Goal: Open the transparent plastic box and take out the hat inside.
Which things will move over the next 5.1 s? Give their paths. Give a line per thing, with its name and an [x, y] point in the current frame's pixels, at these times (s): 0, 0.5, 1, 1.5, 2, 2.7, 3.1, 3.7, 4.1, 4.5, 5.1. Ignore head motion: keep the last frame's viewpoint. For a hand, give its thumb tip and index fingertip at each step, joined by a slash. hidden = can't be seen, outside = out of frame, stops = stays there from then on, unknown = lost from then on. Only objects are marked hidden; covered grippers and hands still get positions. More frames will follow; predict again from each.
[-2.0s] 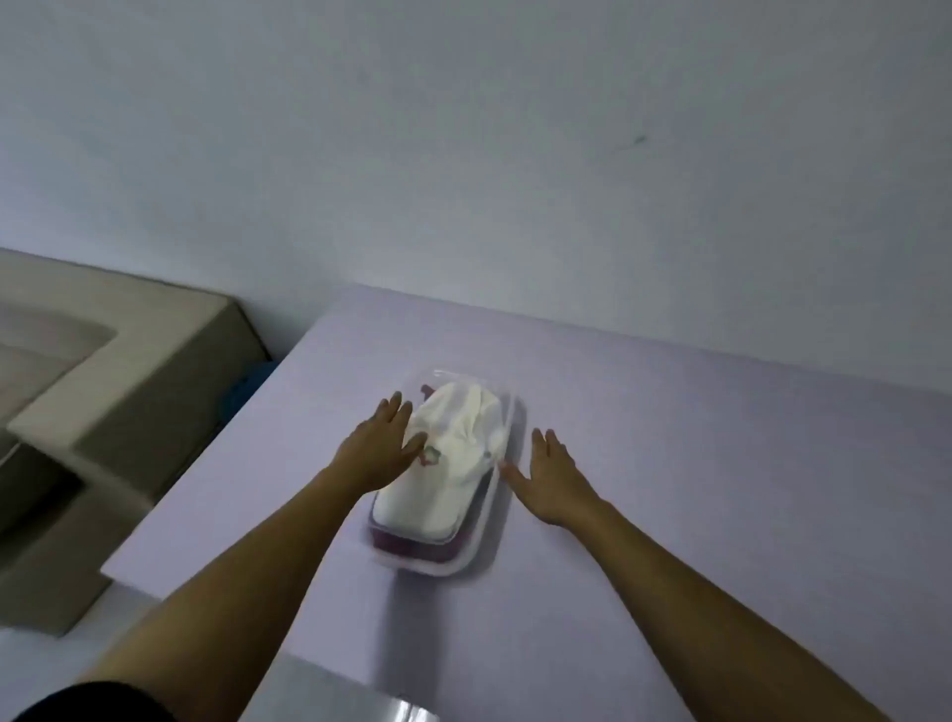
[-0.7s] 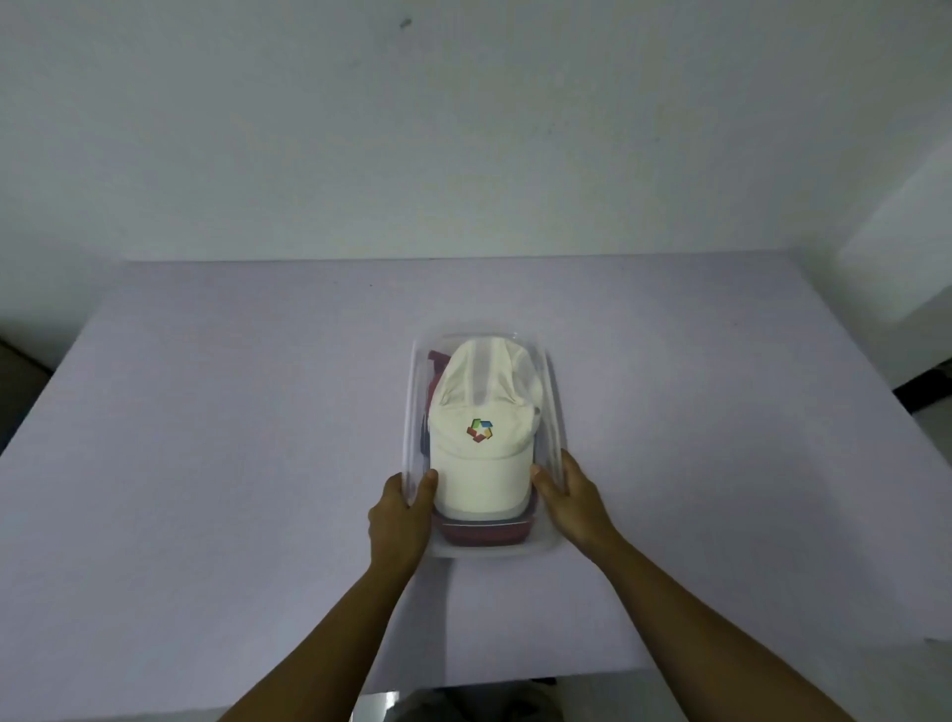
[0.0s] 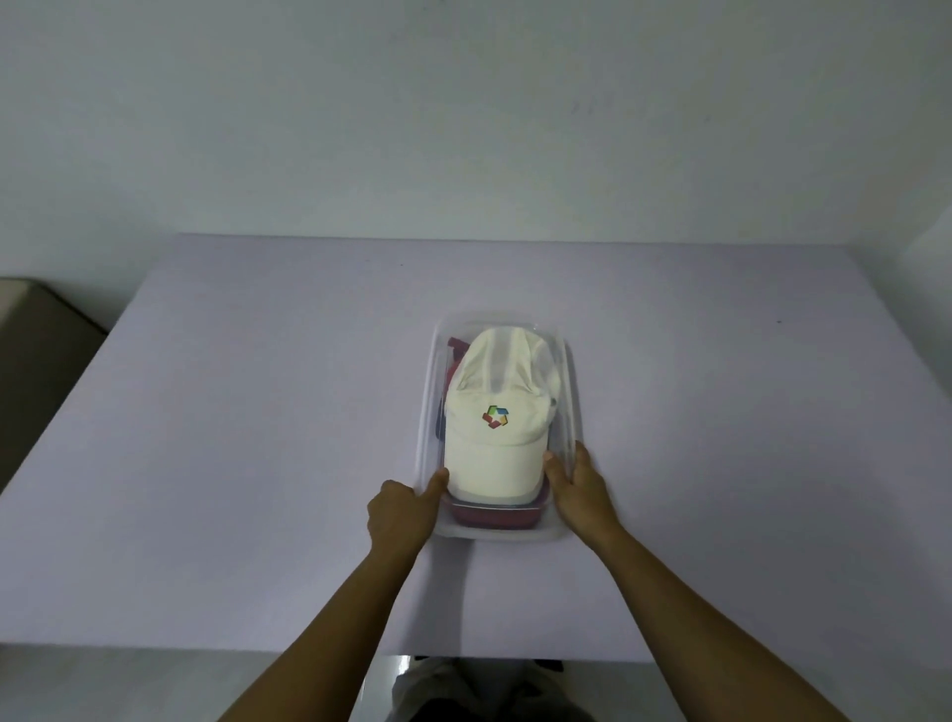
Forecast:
transparent plastic lid: [497, 418] [497, 415] [377, 368] [347, 426] [354, 432] [345, 427] stops
white cap with colorful logo: [498, 414] [498, 414] [498, 414] [498, 414] [498, 414] [484, 397] [577, 253] [603, 332] [603, 316] stops
red cap with black patch: [495, 517] [495, 517] [495, 517] [495, 517] [495, 517] [495, 517] [495, 517] [495, 517] [495, 517] [478, 432] [490, 352]
left hand: [440, 466]/[415, 506] [443, 459]/[413, 475] [291, 424]/[274, 393] [278, 471]/[267, 452] [290, 471]/[268, 460] [412, 411]/[397, 392] [413, 412]/[398, 391] [413, 416]/[397, 393] [413, 413]/[397, 393] [418, 409]/[399, 389] [442, 334]/[474, 342]
right hand: [547, 450]/[574, 437] [573, 440]/[568, 440] [553, 493]/[569, 435] [539, 489]/[555, 433] [517, 487]/[554, 408] [489, 464]/[462, 396] [618, 350]/[593, 290] [631, 402]/[603, 352] [535, 419]/[506, 379] [501, 514]/[472, 411] [532, 425]/[510, 363]

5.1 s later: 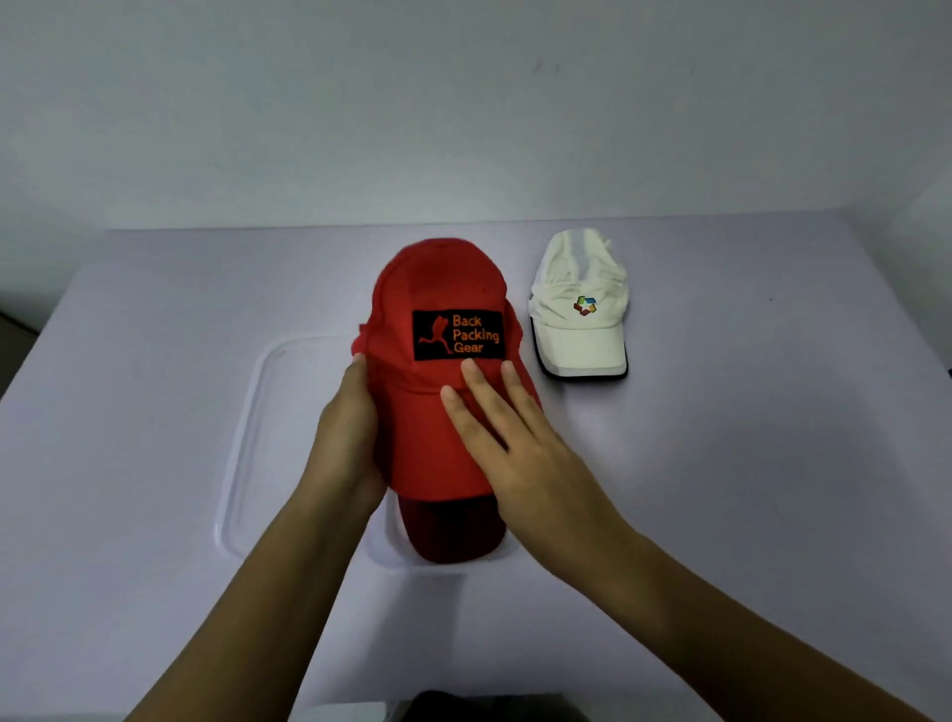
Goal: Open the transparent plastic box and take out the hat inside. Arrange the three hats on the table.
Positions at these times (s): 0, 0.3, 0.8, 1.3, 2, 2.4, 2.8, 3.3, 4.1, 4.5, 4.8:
red cap with black patch: [443, 362] [673, 377] [763, 472] [789, 452] [779, 450] stops
navy cap with maroon brim: [451, 524] [451, 524] [451, 524] [451, 524] [458, 468] [413, 459] [490, 430] [761, 455] [700, 465] [697, 455] [716, 458]
left hand: [373, 356]/[415, 361] [555, 360]/[587, 359] [746, 483]/[694, 433] [773, 469]/[729, 420] [433, 415]/[396, 399] [409, 374]/[408, 380] [474, 277]/[493, 322] [627, 395]/[633, 408] [610, 447]/[591, 452] [595, 447]/[613, 457] [618, 433]/[641, 449]
right hand: [481, 463]/[454, 390] [690, 474]/[758, 355] [774, 492]/[794, 442] [796, 465]/[852, 427] [479, 425]/[479, 384] [449, 410]/[457, 379] [622, 390]/[592, 375] [769, 418]/[728, 407] [697, 454]/[661, 465] [701, 439]/[672, 451] [714, 433]/[676, 448]

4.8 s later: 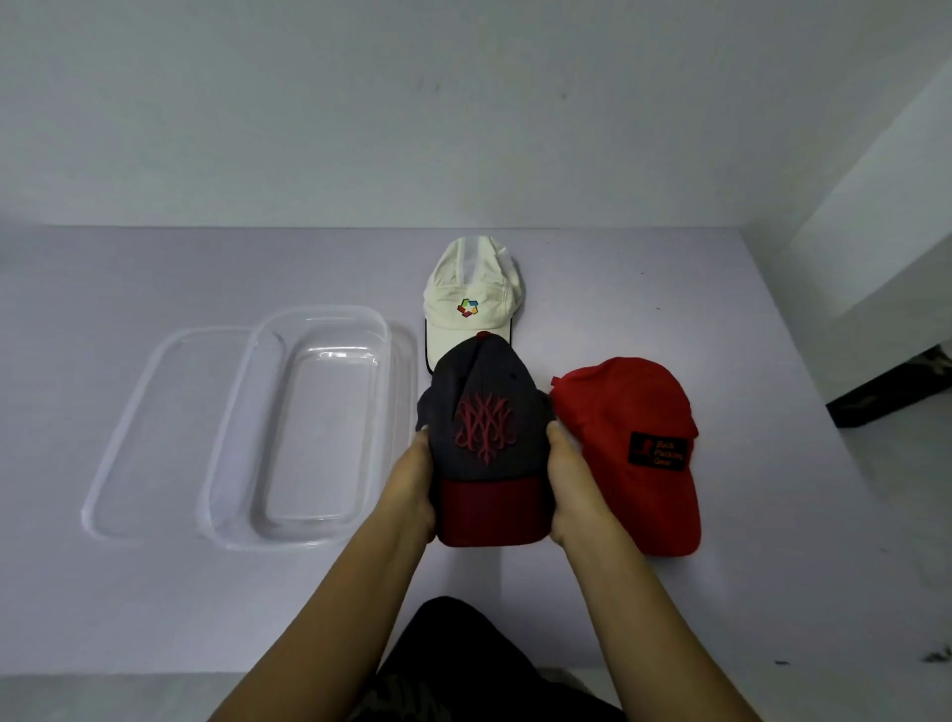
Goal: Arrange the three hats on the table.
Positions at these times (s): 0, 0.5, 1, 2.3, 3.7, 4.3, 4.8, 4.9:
navy cap with maroon brim: [486, 438] [504, 425] [487, 416] [485, 427] [477, 447] [485, 460] [489, 503] [490, 504]
left hand: [448, 420]/[477, 438] [424, 407]/[418, 391] [462, 452]/[474, 401] [453, 492]/[458, 422] [427, 349]/[462, 369] [447, 348]/[476, 367] [447, 426]/[449, 451] [446, 424]/[449, 447]
right hand: [541, 423]/[520, 439] [544, 430]/[525, 438] [538, 477]/[551, 393] [528, 505]/[527, 427] [509, 518]/[484, 474] [518, 400]/[503, 391] [508, 441]/[507, 446] [524, 423]/[512, 441]

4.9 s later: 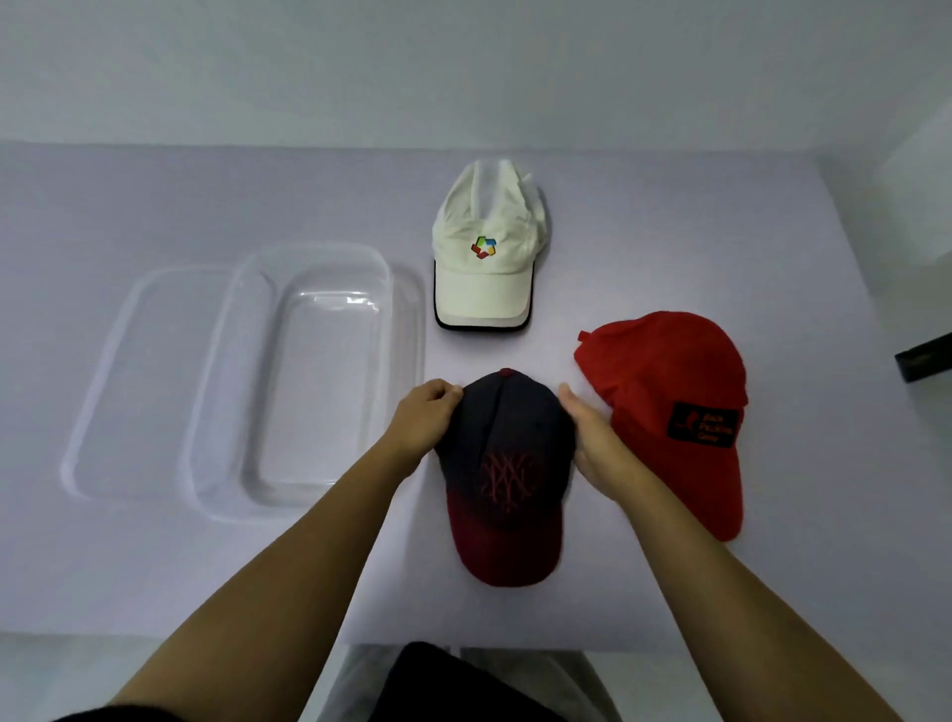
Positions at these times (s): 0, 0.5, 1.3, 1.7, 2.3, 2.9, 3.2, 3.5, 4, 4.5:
navy cap with maroon brim: [506, 473] [501, 469] [498, 453] [502, 447] [499, 451] [494, 449] [490, 443] [492, 443] [494, 438] [501, 427]
left hand: [457, 385]/[461, 410] [454, 383]/[444, 399] [444, 354]/[450, 384] [482, 422]/[442, 376] [475, 355]/[470, 366] [467, 345]/[464, 377] [448, 336]/[450, 373] [453, 335]/[451, 372] [456, 400]/[430, 361] [506, 471]/[455, 408]
right hand: [549, 386]/[533, 403] [539, 382]/[532, 403] [560, 380]/[553, 392] [535, 426]/[561, 383] [528, 372]/[527, 370] [520, 346]/[517, 372] [546, 367]/[539, 399] [553, 375]/[549, 391] [515, 468]/[546, 409] [599, 493]/[629, 430]

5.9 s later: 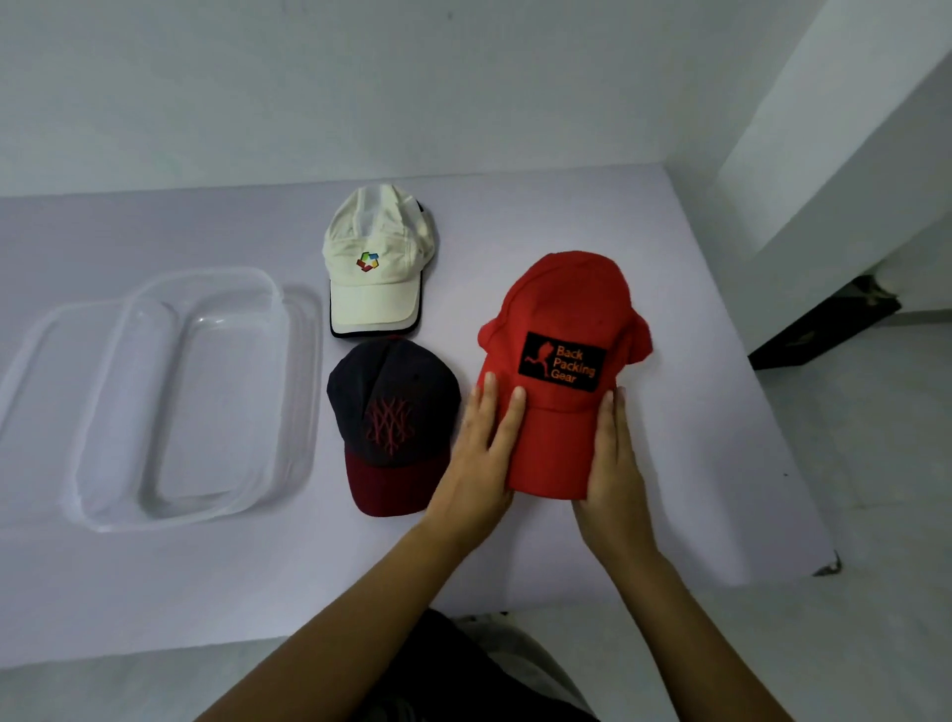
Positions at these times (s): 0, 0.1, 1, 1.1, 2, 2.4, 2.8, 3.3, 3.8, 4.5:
red cap with black patch: [561, 366] [544, 379] [546, 381] [553, 380] [523, 381] [542, 374] [544, 369] [542, 387] [536, 405] [531, 452]
left hand: [525, 457]/[500, 374] [530, 462]/[479, 361] [516, 471]/[501, 375] [525, 474]/[511, 380] [467, 366]/[499, 381] [484, 362]/[507, 364] [471, 363]/[498, 380] [464, 378]/[503, 395] [489, 321]/[511, 324] [501, 332]/[490, 377]
right hand: [548, 453]/[604, 388] [548, 455]/[592, 387] [558, 458]/[587, 381] [568, 458]/[603, 378] [608, 421]/[599, 395] [591, 366]/[559, 380] [609, 383]/[569, 385] [600, 396]/[560, 399] [619, 384]/[603, 363] [585, 358]/[581, 390]

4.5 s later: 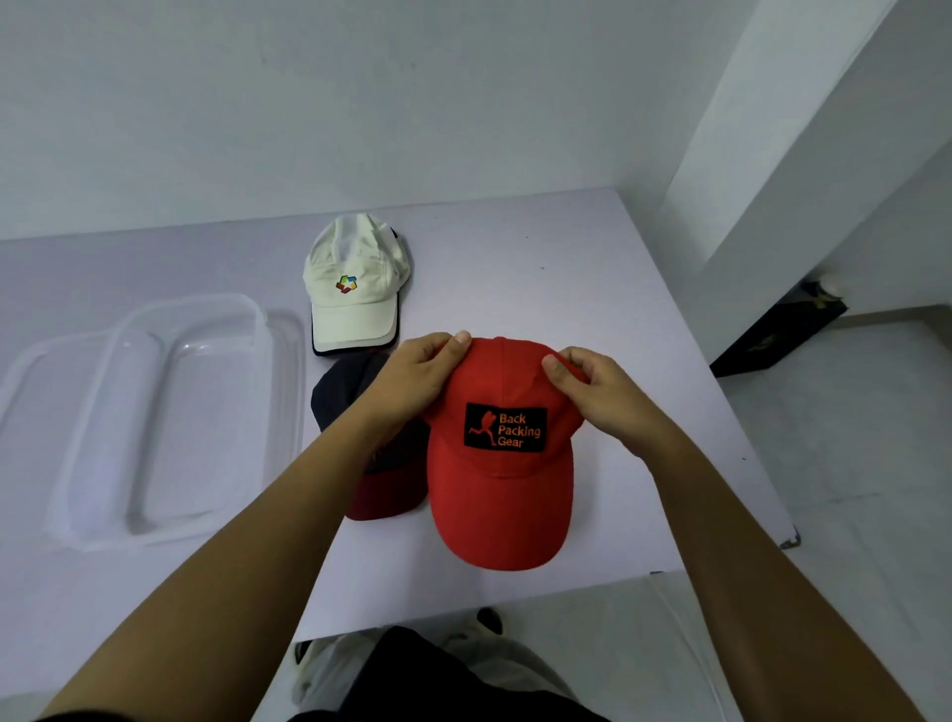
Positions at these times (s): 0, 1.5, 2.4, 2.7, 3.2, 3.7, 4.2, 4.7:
red cap with black patch: [503, 441] [513, 403] [522, 400] [519, 409] stops
left hand: [469, 333]/[462, 375] [485, 444]/[486, 381] [539, 467]/[497, 413] [520, 489]/[495, 417] [465, 332]/[465, 344] [467, 315]/[468, 323] [309, 311]/[319, 319] [356, 353]/[324, 299]
right hand: [544, 351]/[544, 382] [579, 440]/[569, 385] [540, 460]/[556, 414] [549, 470]/[562, 421] [578, 344]/[570, 348] [564, 319]/[561, 315] [388, 303]/[380, 291] [355, 345]/[372, 297]

